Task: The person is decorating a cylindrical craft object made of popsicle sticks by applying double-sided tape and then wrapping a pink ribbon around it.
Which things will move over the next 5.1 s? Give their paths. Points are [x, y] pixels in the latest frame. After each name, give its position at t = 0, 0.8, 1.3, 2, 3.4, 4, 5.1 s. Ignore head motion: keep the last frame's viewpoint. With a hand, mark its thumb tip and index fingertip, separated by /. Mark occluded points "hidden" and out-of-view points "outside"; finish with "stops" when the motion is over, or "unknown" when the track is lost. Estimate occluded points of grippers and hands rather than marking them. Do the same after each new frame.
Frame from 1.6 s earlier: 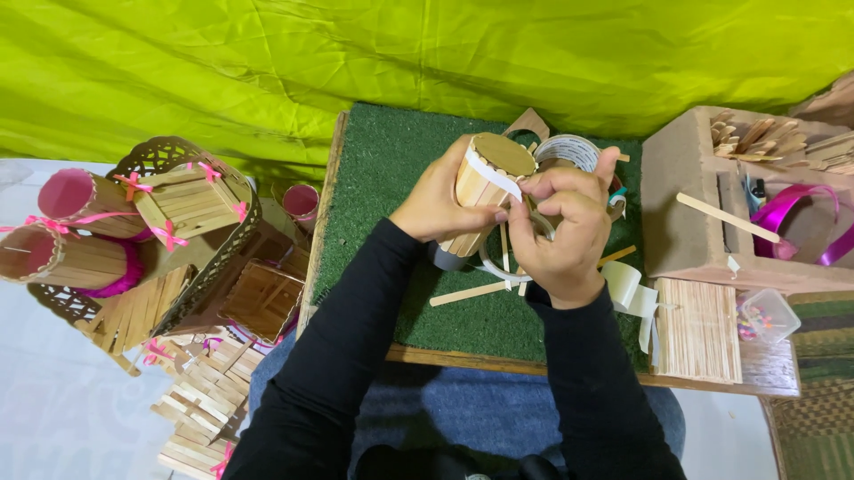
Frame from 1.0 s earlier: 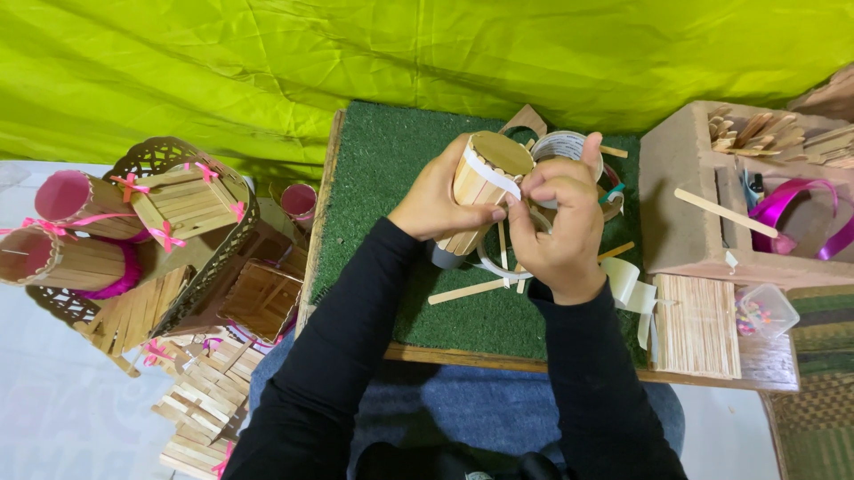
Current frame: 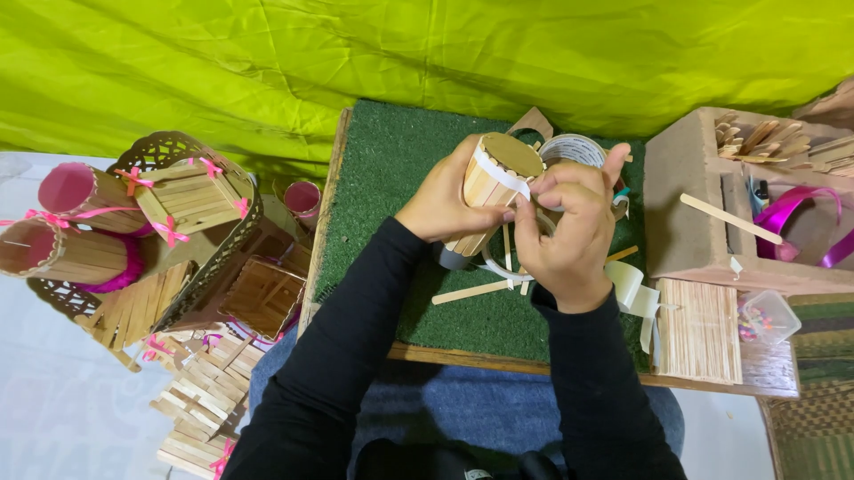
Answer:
white tape backing strip: [502, 175] [496, 178] [498, 180] [491, 187] [471, 211] [461, 205] [465, 199]
left hand: [512, 225]/[503, 145] [509, 226]/[504, 148] [511, 228]/[506, 150] [514, 215]/[492, 130] [508, 206]/[474, 140] stops
right hand: [523, 184]/[548, 204] [540, 189]/[546, 192] [525, 185]/[538, 188] [522, 188]/[530, 197] [516, 212]/[526, 206] [514, 212]/[530, 210] [523, 207]/[532, 207]

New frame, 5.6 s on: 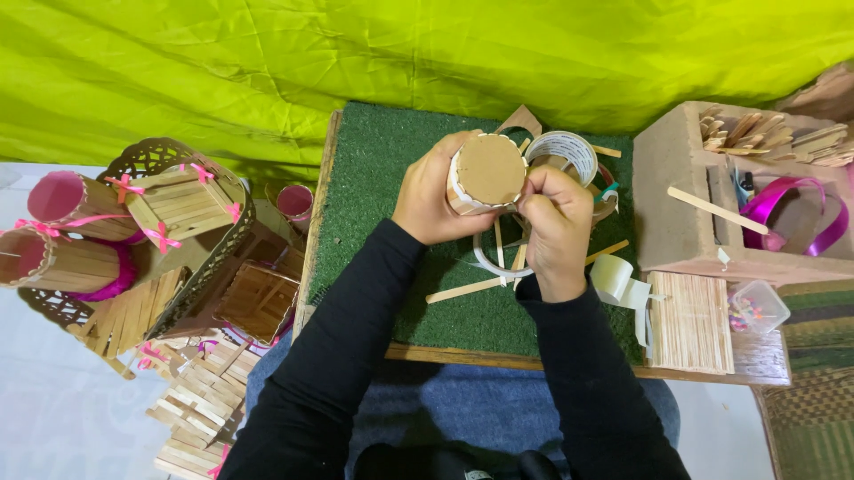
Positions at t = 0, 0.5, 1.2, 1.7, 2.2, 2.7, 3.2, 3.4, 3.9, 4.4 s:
popsicle stick cylinder with cardboard base: [486, 175] [478, 171] [502, 188] [490, 197] [496, 181] [490, 179] [496, 181] [494, 181] [488, 177] [482, 174]
white tape backing strip: [467, 200] [466, 196] [523, 133] [417, 143] [643, 248] [710, 321] [583, 343] stops
left hand: [504, 204]/[476, 137] [503, 208]/[473, 134] [505, 228]/[492, 153] [500, 226]/[495, 146] [503, 220]/[489, 149] [497, 217]/[482, 147] [508, 223]/[486, 144] [507, 219]/[485, 143] [506, 216]/[479, 143] [506, 213]/[473, 138]
right hand: [517, 205]/[520, 206] [561, 173]/[554, 146] [538, 109]/[534, 99] [430, 99]/[424, 95] [796, 266]/[791, 260] [806, 256]/[832, 264] [535, 234]/[515, 224] [533, 220]/[503, 214] [521, 214]/[517, 206] [510, 197]/[509, 198]

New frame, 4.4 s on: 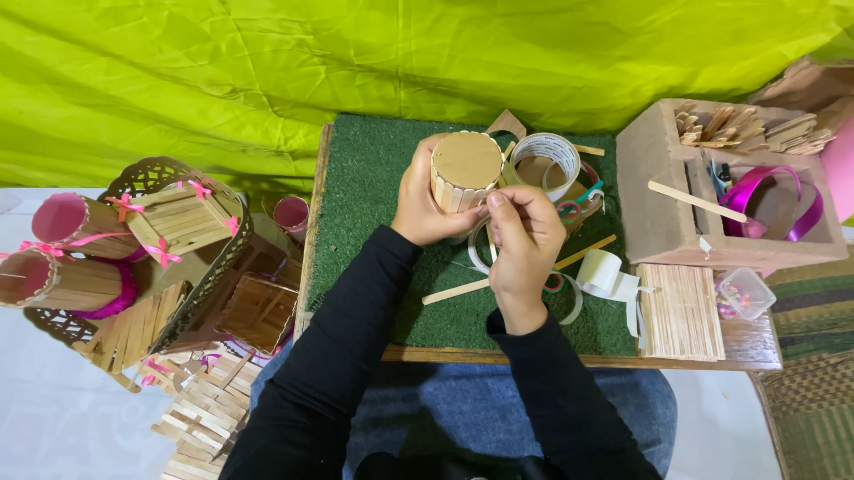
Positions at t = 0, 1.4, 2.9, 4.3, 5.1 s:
popsicle stick cylinder with cardboard base: [466, 173] [464, 175] [443, 224] [435, 224] [435, 224]
roll of shiny pink ribbon: [773, 203] [773, 203] [773, 203] [745, 199] [658, 239]
left hand: [490, 210]/[455, 140] [480, 209]/[460, 141] [481, 273]/[433, 186] [383, 308]/[320, 241] [381, 304]/[327, 246]
right hand: [493, 194]/[492, 195] [637, 210]/[663, 188] [542, 262]/[548, 251] [731, 197]/[757, 181] [602, 305]/[595, 291]

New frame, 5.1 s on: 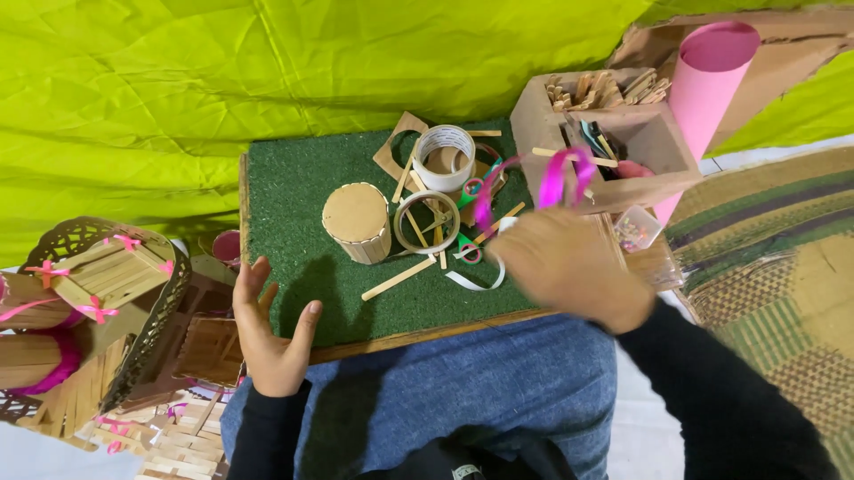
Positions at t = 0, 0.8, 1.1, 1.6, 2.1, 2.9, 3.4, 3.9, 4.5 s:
roll of shiny pink ribbon: [527, 189] [473, 253] [478, 253] [478, 251] [466, 255] [442, 267] [404, 253] [405, 253] [411, 237]
left hand: [316, 307]/[249, 263] [346, 317]/[284, 278] [357, 318]/[321, 285] [418, 307]/[409, 282] [466, 278]/[461, 254] [355, 268]/[357, 268] [326, 259]/[327, 263] [337, 271]/[335, 272] [354, 275]/[309, 247]
right hand: [504, 258]/[495, 247] [495, 250]/[468, 234] [507, 223]/[485, 216] [503, 222]/[485, 208] [500, 245]/[488, 234] [409, 245]/[414, 243] [384, 238]/[392, 235] [394, 253]/[404, 251] [414, 267]/[416, 268]

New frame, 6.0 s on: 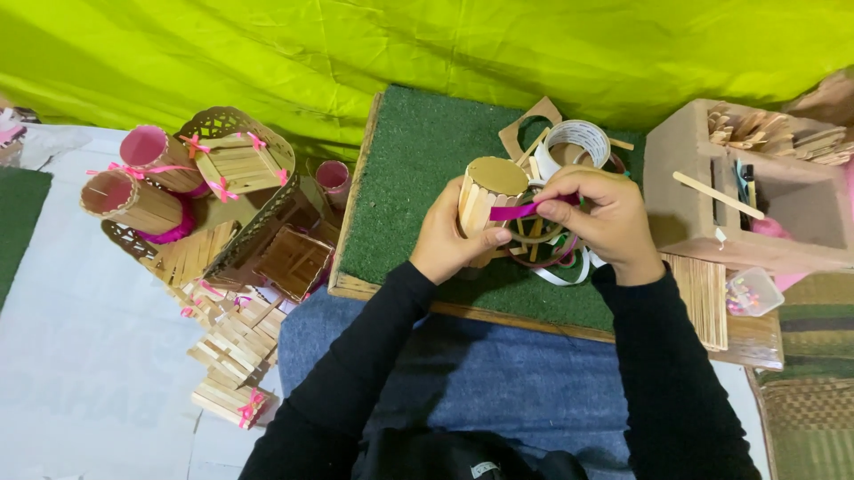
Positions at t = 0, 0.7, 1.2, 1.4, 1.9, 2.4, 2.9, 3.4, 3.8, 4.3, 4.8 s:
left hand: [515, 239]/[485, 179] [501, 208]/[477, 174] [501, 207]/[477, 175] [500, 208]/[479, 177] [498, 204]/[478, 175] [496, 203]/[481, 179] [496, 202]/[481, 179] [495, 200]/[482, 182] [494, 200]/[483, 183] [488, 204]/[481, 181] [477, 209]/[482, 184]

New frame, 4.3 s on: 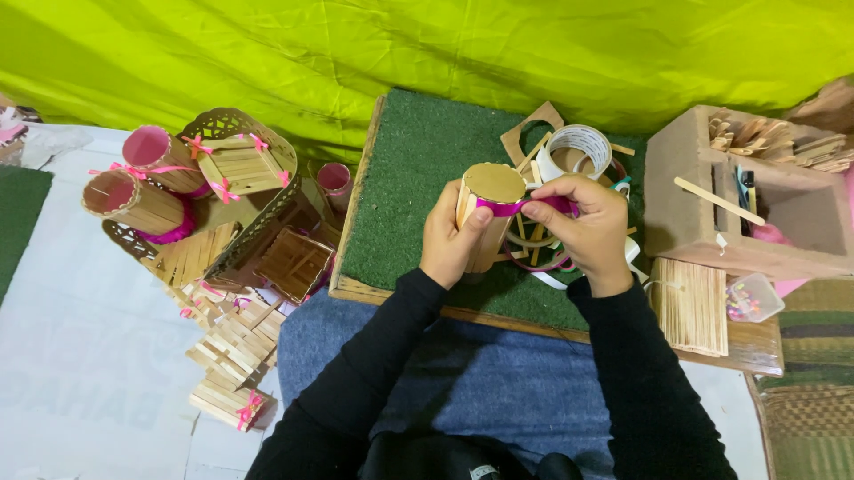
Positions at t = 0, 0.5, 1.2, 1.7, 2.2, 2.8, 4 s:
popsicle stick cylinder with cardboard base: [488, 211] [484, 218] [479, 223] [478, 225] [480, 229] [476, 216] [479, 198]
left hand: [490, 208]/[483, 184] [479, 213]/[484, 187] [468, 219]/[482, 193] [461, 226]/[483, 190] [457, 231]/[486, 197] [455, 216]/[469, 190] [499, 227]/[476, 181]
right hand: [527, 206]/[535, 197] [522, 212]/[533, 203] [517, 212]/[526, 206] [516, 215]/[523, 208] [516, 212]/[523, 209] [508, 210]/[519, 203] [521, 204]/[530, 208]

